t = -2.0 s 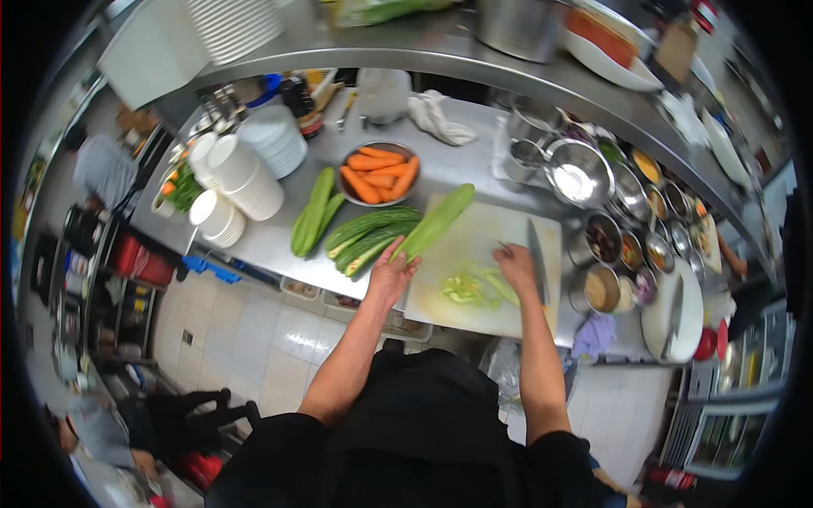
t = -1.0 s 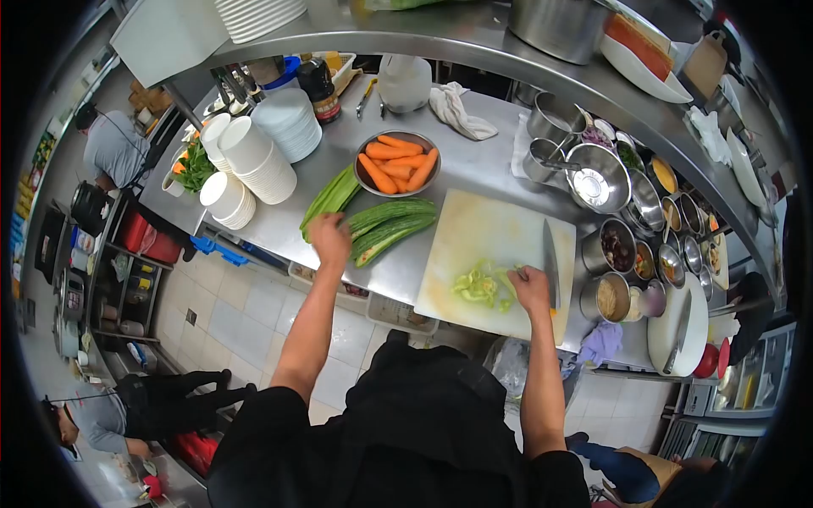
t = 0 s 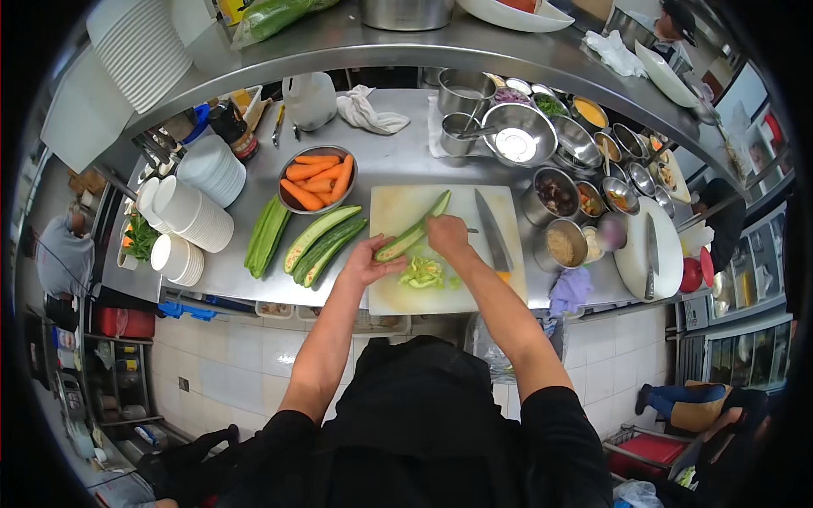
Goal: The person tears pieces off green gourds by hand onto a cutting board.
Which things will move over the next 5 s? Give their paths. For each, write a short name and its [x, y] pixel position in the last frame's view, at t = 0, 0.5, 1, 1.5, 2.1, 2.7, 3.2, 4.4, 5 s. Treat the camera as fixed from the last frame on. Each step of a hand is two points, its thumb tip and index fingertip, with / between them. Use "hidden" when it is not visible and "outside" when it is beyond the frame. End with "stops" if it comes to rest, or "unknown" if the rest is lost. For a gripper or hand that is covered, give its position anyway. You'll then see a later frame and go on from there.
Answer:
long curved green gourd: [414, 231] [423, 219] [433, 219] [430, 220] [430, 217] [425, 222] stops
small metal peeler: [457, 229] [449, 242] [446, 251] [439, 230] hidden hidden hidden hidden hidden
left hand: [386, 236]/[398, 240] [397, 233]/[403, 233] [406, 229]/[411, 230] [400, 229]/[408, 228] [402, 232]/[410, 230] stops
right hand: [434, 230]/[433, 228] [407, 254]/[408, 239] [403, 257]/[404, 246] [444, 233]/[444, 230] [410, 250]/[415, 247] [427, 235]/[431, 235] [409, 246]/[413, 249] [418, 248]/[422, 244] [417, 252]/[420, 249]

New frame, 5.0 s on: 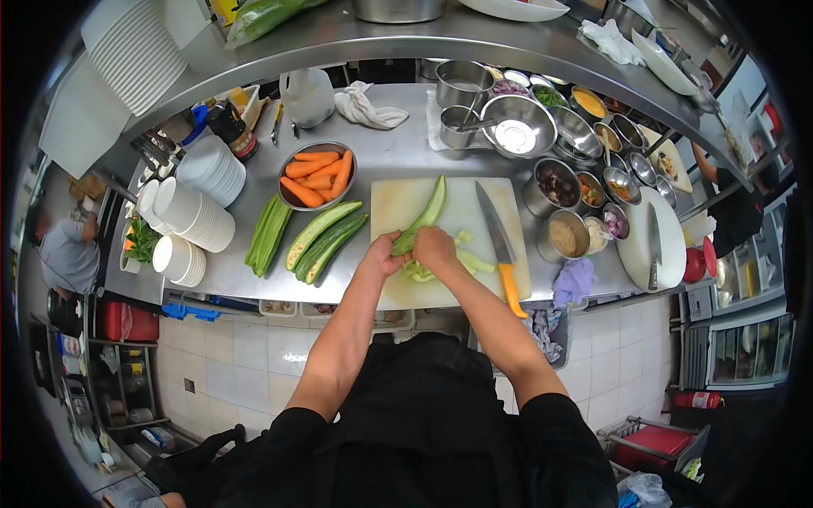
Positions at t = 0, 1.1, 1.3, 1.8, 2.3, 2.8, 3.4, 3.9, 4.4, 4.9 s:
long curved green gourd: [426, 218] [423, 215] [426, 210] [421, 191] [411, 218] [410, 215] [424, 219] stops
small metal peeler: hidden [418, 246] [423, 234] [437, 199] [437, 207] [428, 215] hidden hidden hidden hidden
left hand: [399, 229]/[410, 230] [377, 217]/[404, 221] [402, 222]/[400, 212] [417, 152]/[410, 138] [383, 228]/[397, 227] [385, 230]/[393, 224] [394, 234]/[399, 228] stops
right hand: [418, 246]/[422, 243] [420, 251]/[419, 250] [460, 240]/[465, 235] [427, 204]/[437, 206] [435, 210]/[438, 205] [408, 232]/[407, 227] [405, 248]/[409, 250] [401, 256]/[404, 256] [414, 240]/[415, 242] [428, 225]/[433, 221]

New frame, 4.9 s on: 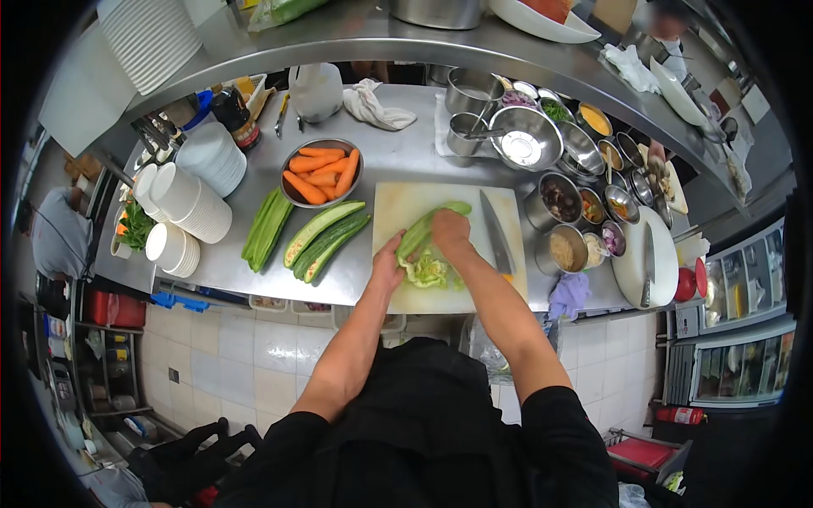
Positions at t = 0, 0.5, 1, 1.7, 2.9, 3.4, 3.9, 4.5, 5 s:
small metal peeler: hidden hidden hidden hidden hidden [409, 240] [462, 262] hidden hidden
left hand: [398, 237]/[407, 231] [398, 236]/[408, 231] [398, 237]/[408, 231] [400, 237]/[409, 232] [397, 237]/[408, 232] [384, 226]/[411, 226] [383, 225]/[410, 223] [390, 224]/[412, 224] [399, 227]/[412, 225]
right hand: [433, 232]/[438, 227] [419, 246]/[424, 246] [412, 255]/[415, 253] [431, 229]/[435, 227] [399, 268]/[404, 267] [408, 256]/[410, 249] [431, 261]/[431, 251] [409, 262]/[412, 259] [415, 252]/[419, 247]

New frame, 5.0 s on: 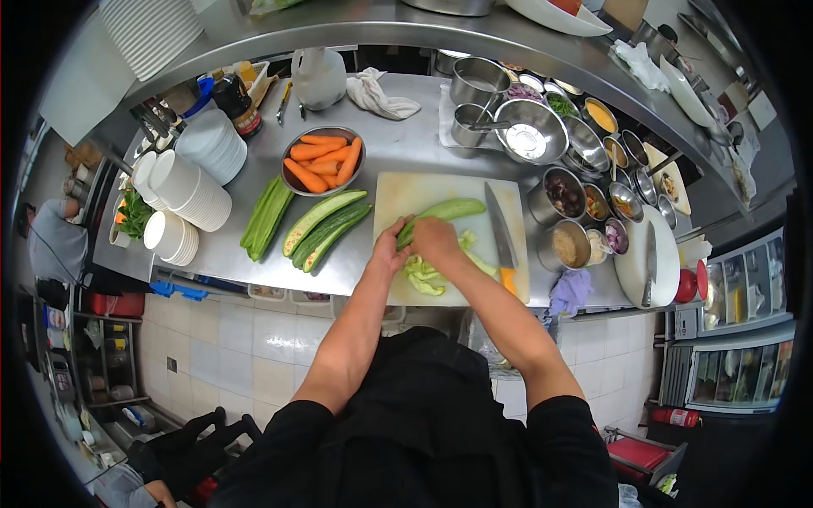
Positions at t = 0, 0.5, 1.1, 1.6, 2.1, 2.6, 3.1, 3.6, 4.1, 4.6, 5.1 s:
long curved green gourd: [434, 215] [434, 214] [432, 220] [439, 214] [438, 216] [436, 217] [442, 214] [298, 186] [257, 199] [257, 207] [257, 207]
long green gourd with pale stripe: [327, 226] [327, 226] [327, 226] [327, 226] [327, 226] [327, 226] [327, 226] [327, 226] [327, 226] [335, 223] [412, 227]
small metal peeler: hidden hidden hidden hidden hidden hidden [473, 257] [477, 252] [445, 246] [466, 252] [430, 223]
left hand: [401, 217]/[414, 216] [404, 220]/[415, 216] [404, 223]/[415, 218] [401, 217]/[416, 214] [407, 225]/[415, 219] [409, 224]/[416, 218] [408, 220]/[416, 215] [279, 232]/[273, 221] [244, 232]/[234, 226] [318, 249]/[306, 238] [394, 237]/[397, 243]
right hand: [416, 243]/[421, 238] [447, 209]/[449, 207] [441, 215]/[443, 215] [422, 254]/[423, 251] [452, 209]/[452, 209] [440, 212]/[441, 212] [431, 261]/[441, 256] [466, 257]/[485, 255] [431, 250]/[450, 248] [454, 254]/[471, 253] [437, 224]/[437, 221]

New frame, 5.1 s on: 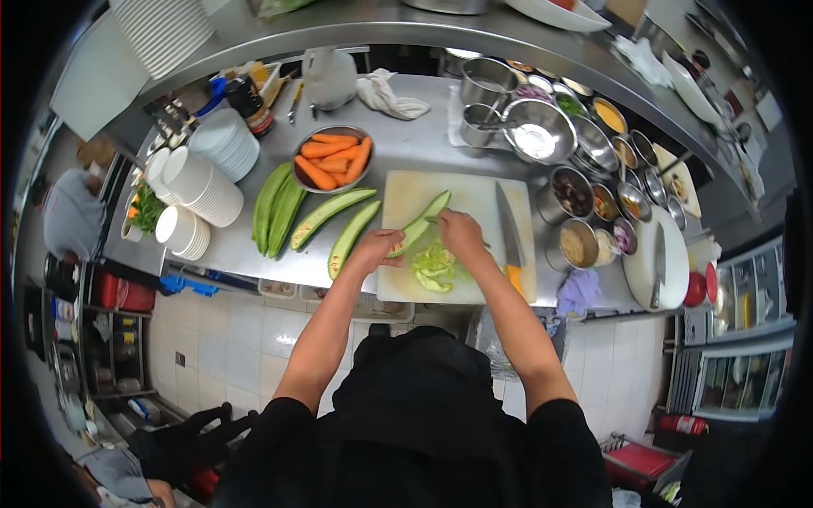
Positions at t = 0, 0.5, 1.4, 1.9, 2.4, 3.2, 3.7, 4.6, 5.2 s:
long green gourd with pale stripe: [419, 225] [424, 224] [431, 221] [439, 214] stops
small metal peeler: [437, 220] [462, 229] [457, 235] hidden hidden hidden hidden hidden hidden
left hand: [401, 233]/[404, 239] [405, 226]/[412, 226] [408, 223]/[419, 221] [414, 218]/[425, 217] [417, 222]/[424, 220] [417, 224]/[427, 224] stops
right hand: [443, 220]/[444, 218] [429, 237]/[429, 232] [453, 247]/[460, 231] [422, 237]/[423, 236] [420, 246]/[423, 243] [419, 241]/[425, 239] [428, 246]/[431, 246] stops

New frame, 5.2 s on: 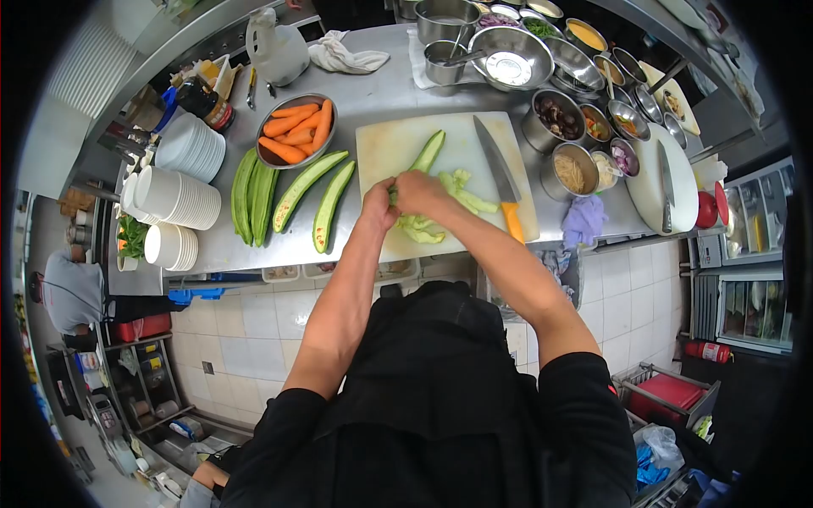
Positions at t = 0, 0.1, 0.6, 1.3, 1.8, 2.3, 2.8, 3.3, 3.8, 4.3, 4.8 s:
long green gourd with pale stripe: [420, 164] [420, 165] [423, 164] [418, 163] [407, 165] [406, 159] [401, 149] [391, 169] [407, 170] [412, 166] [415, 164]
small metal peeler: hidden hidden hidden hidden [469, 186] [445, 161] [414, 132] [421, 150] [390, 195] hidden hidden
left hand: [394, 180]/[404, 177] [395, 180]/[406, 178] [375, 168]/[407, 172] [379, 172]/[400, 177] [383, 174]/[394, 169] [384, 172]/[391, 167] [390, 107]/[377, 89] [363, 183]/[375, 176] [377, 182]/[387, 178] [381, 182]/[390, 177] [384, 181]/[392, 176]
right hand: [405, 197]/[406, 196] [416, 188]/[416, 186] [397, 195]/[397, 191] [404, 210]/[406, 204] [435, 190]/[442, 182] [395, 201]/[398, 197] [401, 143]/[411, 145] [415, 157]/[418, 159] [394, 202]/[394, 200] [385, 208]/[389, 205] [403, 196]/[411, 190]

